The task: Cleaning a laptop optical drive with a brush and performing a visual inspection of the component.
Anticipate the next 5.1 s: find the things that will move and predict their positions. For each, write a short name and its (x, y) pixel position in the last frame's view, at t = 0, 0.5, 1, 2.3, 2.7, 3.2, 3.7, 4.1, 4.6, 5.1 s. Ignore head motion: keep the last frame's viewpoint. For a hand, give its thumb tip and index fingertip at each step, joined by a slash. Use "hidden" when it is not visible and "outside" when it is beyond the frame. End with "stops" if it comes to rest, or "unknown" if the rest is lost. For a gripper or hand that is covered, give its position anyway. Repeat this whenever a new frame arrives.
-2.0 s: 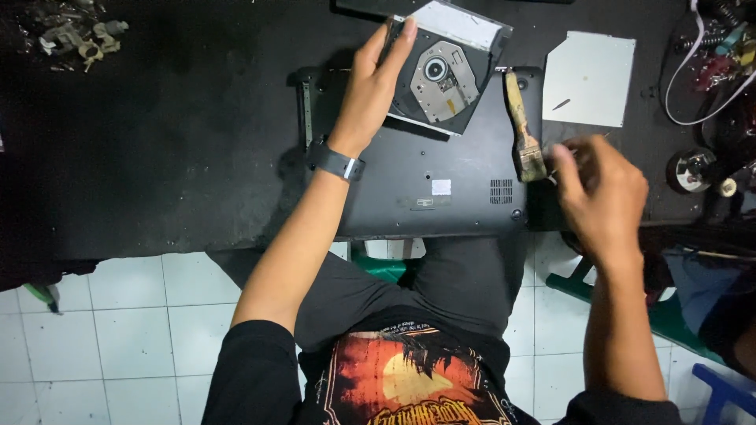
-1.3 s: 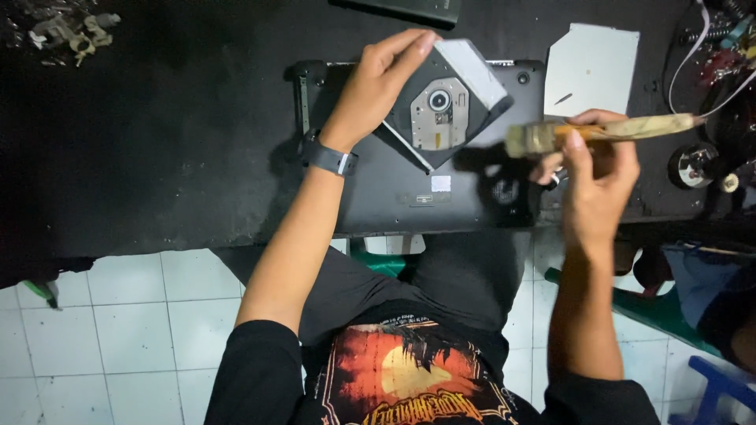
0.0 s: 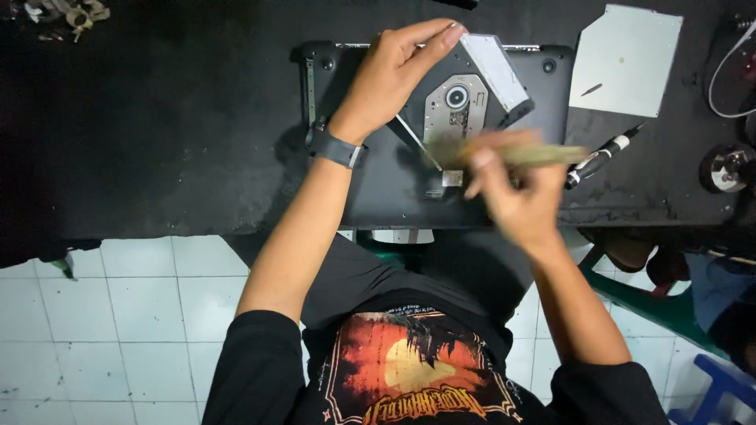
slim laptop optical drive: (461, 100) (460, 99) (460, 101) (457, 98) (451, 101) (463, 95) (463, 92) (459, 88) (461, 81) (442, 85)
wooden-handled paintbrush: (506, 153) (541, 136) (539, 130) (481, 127) (465, 98) (520, 125) (551, 125) (464, 143) (478, 165) (490, 52)
left hand: (455, 40)/(467, 30) (454, 37)/(467, 32) (453, 43)/(467, 32) (391, 15)/(450, 18) (384, 20)/(466, 33) (423, 16)/(459, 29) (406, 21)/(444, 12) (394, 17)/(452, 19) (379, 13)/(453, 10) (365, 15)/(454, 17)
right hand: (479, 152)/(473, 150) (514, 129)/(519, 132) (512, 126)/(515, 119) (462, 116)/(450, 119) (486, 89)/(452, 74) (534, 124)/(518, 93) (549, 123)/(541, 107) (438, 143)/(437, 138) (460, 155)/(459, 153) (447, 40)/(454, 34)

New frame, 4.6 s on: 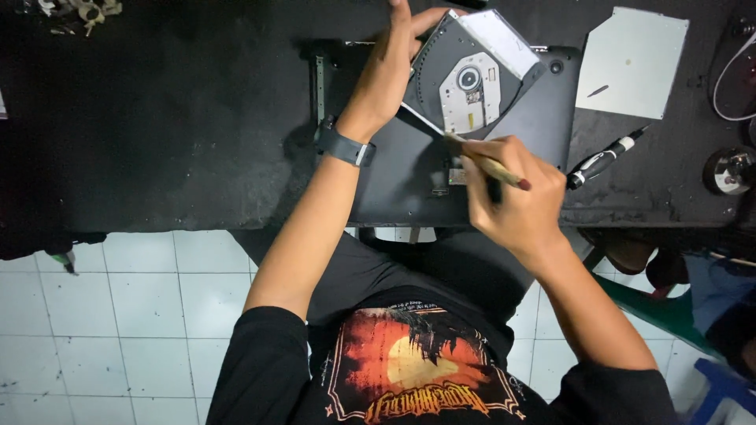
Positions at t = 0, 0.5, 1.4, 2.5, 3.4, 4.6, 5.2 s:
slim laptop optical drive: (472, 79) (454, 83) (469, 66) (469, 73) (465, 66) (463, 61) (456, 69)
wooden-handled paintbrush: (487, 163) (502, 51) (462, 82) (567, 105) (466, 158) (431, 105) (530, 60)
left hand: (394, 10)/(465, 8) (381, 11)/(466, 15) (377, 12)/(463, 12) (443, 20)/(467, 0) (438, 14)/outside (369, 1)/(443, 30) (400, 2)/(449, 6)
right hand: (470, 153)/(469, 150) (461, 38)/(468, 32) (420, 83)/(439, 81) (545, 91)/(563, 88) (445, 154)/(454, 152) (411, 96)/(431, 98) (506, 34)/(521, 45)

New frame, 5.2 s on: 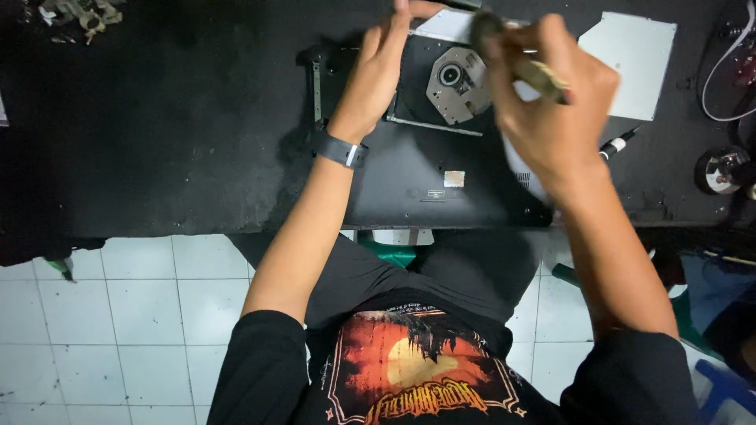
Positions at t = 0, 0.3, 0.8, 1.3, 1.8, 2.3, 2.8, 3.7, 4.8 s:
slim laptop optical drive: (451, 73) (458, 70) (455, 68) (455, 67) (455, 71) (457, 70) (456, 67) (444, 55) (441, 204)
wooden-handled paintbrush: (522, 64) (543, 69) (508, 110) (490, 120) (470, 114) (480, 110) (549, 112) (640, 96) (458, 262)
left hand: (395, 9)/(443, 13) (396, 11)/(442, 3) (434, 27)/(447, 5) (435, 24)/(445, 9) (434, 28)/(446, 13) (436, 31)/(449, 7) (432, 24)/(445, 3) (403, 5)/outside (370, 190)/(444, 167)
right hand: (499, 39)/(514, 49) (517, 46)/(537, 52) (474, 105)/(486, 111) (455, 113)/(463, 120) (448, 107)/(455, 101) (452, 108)/(466, 101) (532, 95)/(542, 105) (655, 94)/(660, 81) (431, 262)/(444, 254)

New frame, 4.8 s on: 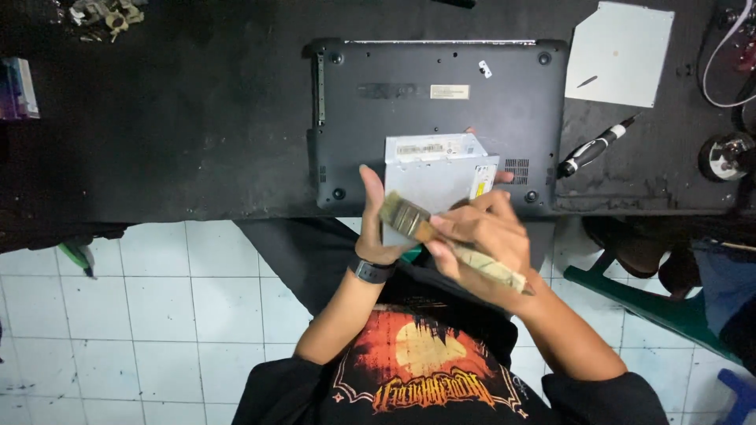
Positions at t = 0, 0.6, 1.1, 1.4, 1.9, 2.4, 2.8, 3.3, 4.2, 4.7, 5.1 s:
slim laptop optical drive: (437, 185) (432, 197) (426, 192) (439, 188) (428, 186) (411, 175) (401, 160) (412, 160) (426, 193) (428, 177) (432, 174)
wooden-handled paintbrush: (452, 241) (540, 215) (529, 228) (503, 206) (468, 204) (468, 252) (502, 247) (473, 262) (496, 223) (496, 240) (497, 239)
left hand: (368, 173)/(439, 150) (371, 170)/(473, 153) (342, 171)/(437, 133) (352, 161)/(437, 122) (355, 142)/(438, 129) (340, 147)/(407, 111) (332, 153)/(388, 102) (341, 152)/(398, 99) (428, 236)/(405, 108) (449, 223)/(396, 104) (463, 219)/(400, 109)
right hand: (427, 241)/(440, 234) (526, 189)/(525, 185) (523, 200)/(527, 215) (472, 212)/(487, 206) (431, 236)/(455, 230) (445, 260)/(467, 256) (489, 231)/(494, 238) (486, 240)/(482, 246) (477, 224)/(471, 201) (452, 248)/(456, 197) (459, 244)/(459, 197)

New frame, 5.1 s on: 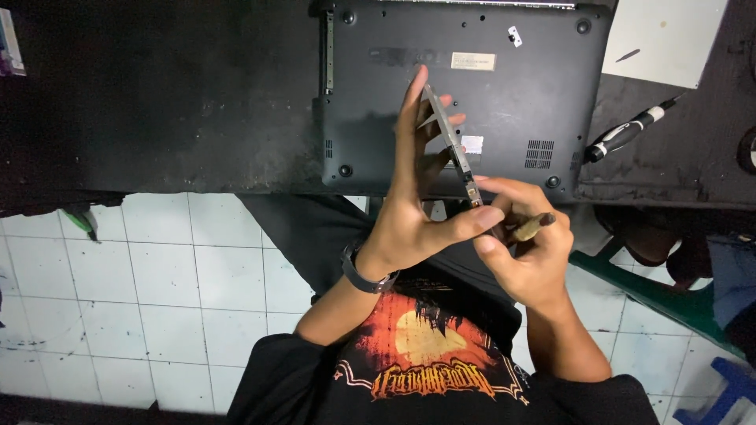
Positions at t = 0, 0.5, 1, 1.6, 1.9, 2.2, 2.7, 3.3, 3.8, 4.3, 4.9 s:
slim laptop optical drive: (456, 156) (511, 140) (486, 158) (489, 159) (489, 159) (476, 149) (485, 162) (482, 161) (480, 147) (450, 116) (475, 136)
wooden-handled paintbrush: (523, 231) (607, 201) (595, 201) (598, 197) (600, 198) (639, 173) (605, 172) (570, 156) (497, 190) (498, 222) (585, 166)
left hand: (492, 211)/(425, 78) (452, 169)/(420, 91) (457, 181)/(429, 111) (458, 182)/(430, 107) (457, 178)/(434, 104) (448, 184)/(421, 115) (459, 185)/(436, 119) (462, 190)/(441, 127) (449, 185)/(429, 123) (373, 135)/(387, 96) (391, 143)/(412, 107)
right hand: (480, 235)/(482, 181) (582, 179)/(563, 189) (557, 179)/(543, 196) (565, 177)/(557, 207) (560, 179)/(553, 200) (628, 166)/(604, 162) (592, 180)/(623, 159) (531, 154)/(550, 152) (475, 184)/(486, 184) (479, 202)/(495, 216) (566, 143)/(585, 150)

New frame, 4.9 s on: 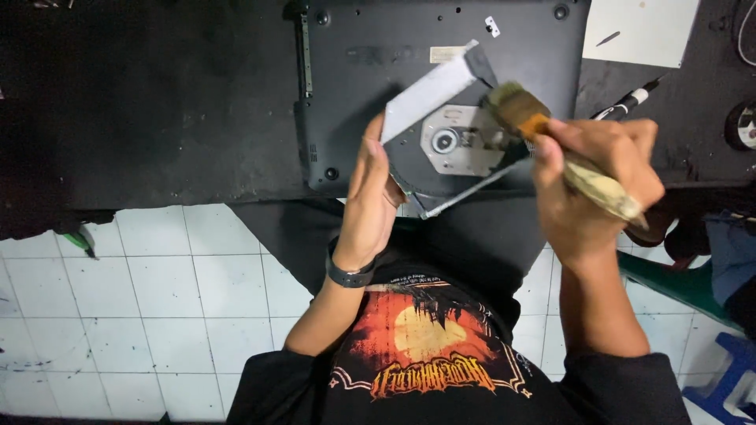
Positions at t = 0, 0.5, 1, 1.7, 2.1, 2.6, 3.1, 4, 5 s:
slim laptop optical drive: (455, 132) (454, 130) (446, 125) (442, 117) (445, 120) (444, 126) (359, 108) (392, 104) (394, 108)
wooden-handled paintbrush: (565, 156) (505, 158) (497, 177) (485, 210) (503, 195) (493, 227) (690, 135) (682, 87) hidden
left hand: (370, 144)/(391, 106) (374, 144)/(394, 106) (361, 145)/(383, 110) (355, 147)/(375, 113) (361, 154)/(378, 124) (361, 148)/(380, 116) (364, 141)/(317, 88) (364, 111)/(348, 78) (381, 121)/(351, 83)
right hand: (544, 134)/(564, 140) (485, 141)/(498, 165) (472, 177)/(494, 184) (474, 191)/(489, 200) (487, 164)/(493, 178) (465, 200)/(483, 230) (691, 92)/(704, 114) (637, 104)/(631, 101) (627, 52)/(634, 26)

